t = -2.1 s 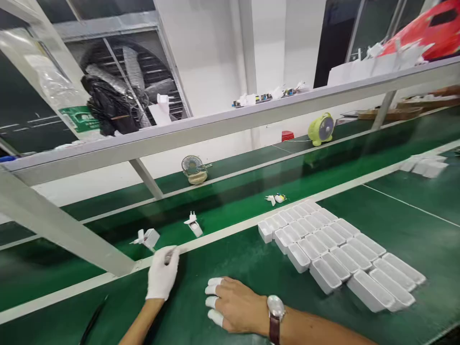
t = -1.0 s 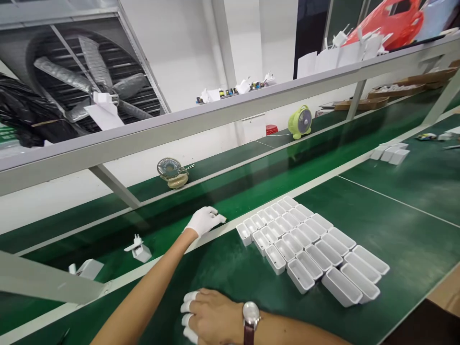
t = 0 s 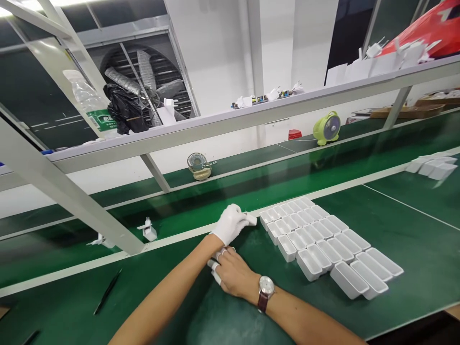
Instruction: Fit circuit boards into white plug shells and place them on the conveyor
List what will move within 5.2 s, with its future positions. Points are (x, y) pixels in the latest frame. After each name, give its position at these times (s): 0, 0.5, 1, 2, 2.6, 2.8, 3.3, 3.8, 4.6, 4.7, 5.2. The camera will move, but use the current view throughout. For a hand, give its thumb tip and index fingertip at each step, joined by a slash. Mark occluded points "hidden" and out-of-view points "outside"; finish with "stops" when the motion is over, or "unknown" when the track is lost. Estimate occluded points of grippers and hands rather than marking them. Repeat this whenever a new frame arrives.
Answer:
circuit board with white plug cap: (222, 247) (218, 245) (213, 248) (186, 264) (189, 265) (188, 264) (188, 265) (190, 261) (179, 265) (171, 266) (173, 271)
white plug shell: (250, 219) (195, 259) (205, 262) (207, 272) (208, 273) (209, 273) (209, 273) (216, 272) (211, 275) (208, 273) (207, 279)
left hand: (247, 221)/(246, 222) (193, 252)/(194, 259) (206, 277)/(196, 245) (200, 275)/(200, 252) (201, 276)/(203, 254) (202, 276)/(204, 254) (202, 277)/(204, 254) (206, 279)/(210, 269) (196, 268)/(202, 253) (185, 262)/(196, 251) (195, 265)/(199, 256)
right hand: (216, 272)/(210, 263) (232, 251)/(226, 238) (230, 255)/(227, 242) (217, 277)/(205, 259) (219, 278)/(205, 260) (219, 278)/(205, 260) (215, 280)/(204, 260) (221, 260)/(212, 254) (212, 281)/(199, 272) (209, 277)/(195, 271) (207, 281)/(194, 276)

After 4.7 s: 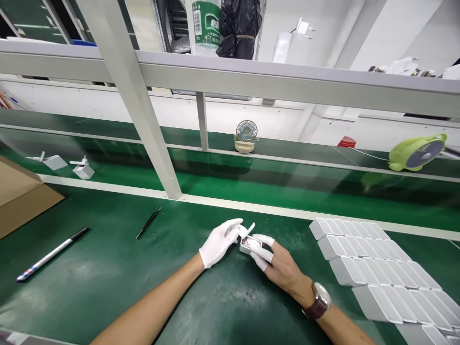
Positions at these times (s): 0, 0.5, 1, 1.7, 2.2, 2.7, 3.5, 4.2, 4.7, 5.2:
circuit board with white plug cap: (246, 233) (241, 239) (243, 237) (246, 230) (244, 231) (246, 232) (246, 221) (240, 223) stops
white plug shell: (249, 246) (244, 249) (245, 246) (253, 241) (251, 242) (249, 243) (248, 238) (240, 238) (234, 231) (239, 235)
left hand: (240, 230)/(244, 221) (246, 235)/(245, 226) (244, 228)/(245, 227) (253, 255)/(252, 226) (251, 250)/(252, 229) (240, 238)/(249, 230) (251, 240)/(254, 234) (238, 222)/(252, 231) (228, 218)/(242, 224) (231, 220)/(247, 231)
right hand: (259, 254)/(251, 243) (252, 255)/(242, 246) (252, 255)/(246, 240) (261, 237)/(253, 241) (259, 239)/(251, 245) (258, 239)/(251, 247) (257, 258)/(261, 232) (250, 271)/(252, 243) (253, 271)/(248, 249) (251, 272)/(245, 253)

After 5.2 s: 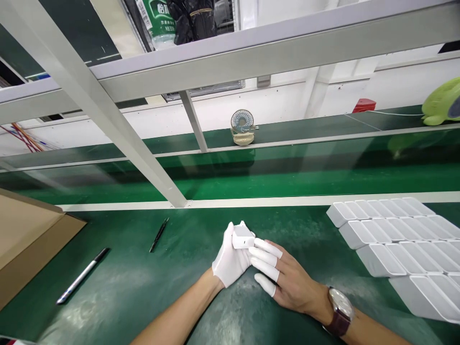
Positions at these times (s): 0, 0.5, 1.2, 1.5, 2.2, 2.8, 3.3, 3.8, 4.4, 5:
circuit board with white plug cap: (242, 225) (243, 226) (241, 227) (231, 221) (236, 219) (236, 219) (236, 219) (237, 221) (239, 224) (245, 228)
black tweezers: (159, 235) (159, 235) (159, 235) (159, 235) (159, 235) (225, 268) (270, 267) (267, 241) (278, 249) (280, 263)
left hand: (234, 223)/(252, 232) (238, 224)/(260, 235) (234, 224)/(255, 243) (250, 239)/(244, 229) (193, 234)/(186, 216) (220, 274)/(221, 278) (235, 242)/(222, 217) unknown
right hand: (263, 276)/(251, 258) (264, 267)/(255, 249) (264, 274)/(253, 261) (264, 272)/(254, 260) (265, 280)/(254, 271) (262, 291)/(252, 277) (273, 270)/(264, 265) (270, 248)/(266, 238) (277, 256)/(270, 248) (273, 267)/(266, 261)

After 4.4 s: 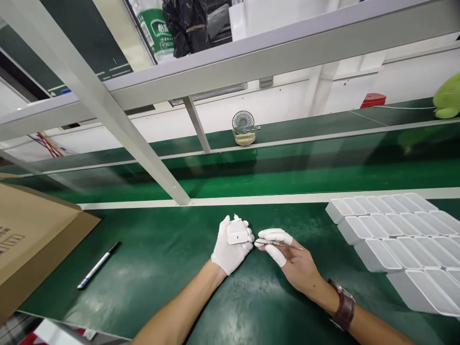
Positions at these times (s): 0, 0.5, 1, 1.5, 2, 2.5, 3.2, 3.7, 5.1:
circuit board with white plug cap: (236, 219) (242, 223) (244, 223) (242, 227) (244, 226) (240, 224) (234, 220) (240, 224) (242, 226)
white plug shell: (238, 233) (244, 238) (246, 239) (246, 246) (250, 245) (244, 239) (237, 233) (245, 239) (248, 245)
black tweezers: (273, 243) (277, 256) (278, 258) (283, 276) (287, 267) (280, 255) (278, 255) (278, 261) (284, 268)
left hand: (232, 216)/(246, 224) (238, 219)/(253, 229) (240, 220)/(256, 230) (243, 228)/(251, 233) (247, 231)/(253, 235) unknown
right hand: (270, 248)/(263, 240) (266, 259)/(259, 252) (266, 260)/(258, 253) (265, 272)/(255, 264) (265, 266)/(255, 257) (267, 260)/(262, 250) (267, 258)/(262, 247) (266, 262)/(259, 253) (266, 268)/(255, 261)

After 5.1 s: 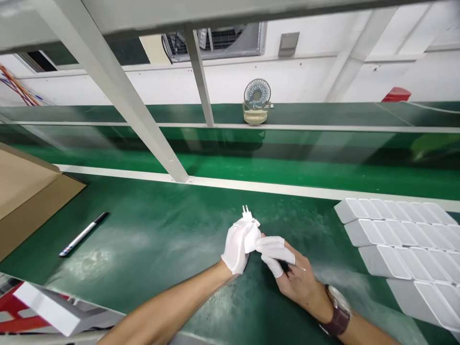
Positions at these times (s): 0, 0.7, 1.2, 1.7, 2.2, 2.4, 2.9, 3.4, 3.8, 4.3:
white plug shell: (252, 238) (255, 231) (251, 228) (248, 219) stops
black tweezers: (282, 261) (314, 263) (327, 250) (325, 250) (338, 284) (318, 277) (159, 209) (151, 209) stops
left hand: (255, 224)/(257, 227) (247, 210)/(262, 221) (248, 209)/(260, 216) (265, 228)/(255, 209) (268, 239)/(266, 245) (275, 244)/(271, 251) (164, 207)/(162, 206) (155, 208)/(152, 205) (148, 206)/(149, 206) (150, 209)/(152, 205)
right hand: (270, 264)/(261, 257) (270, 248)/(275, 226) (286, 233)/(283, 219) (285, 237)/(279, 218) (279, 262)/(289, 235) (270, 282)/(283, 249) (267, 256)/(267, 235) (267, 243)/(264, 227) (267, 247)/(262, 227) (266, 245)/(260, 231)

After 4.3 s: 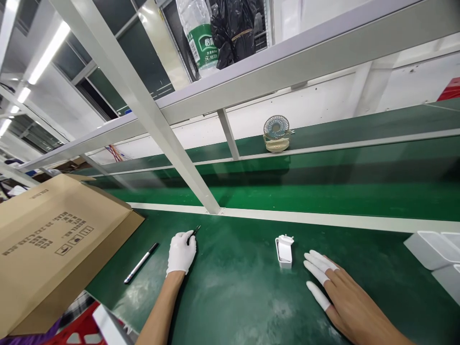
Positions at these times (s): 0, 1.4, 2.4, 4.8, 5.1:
circuit board with white plug cap: (286, 241) (286, 241) (253, 177) (196, 180) (196, 180)
white plug shell: (284, 254) (284, 254) (256, 187) hidden hidden
white plug shell: (424, 251) (424, 251) (424, 251) (432, 267) (280, 228)
left hand: (192, 236)/(193, 232) (201, 236)/(196, 226) (264, 189)/(256, 186) outside (294, 234)/(294, 232)

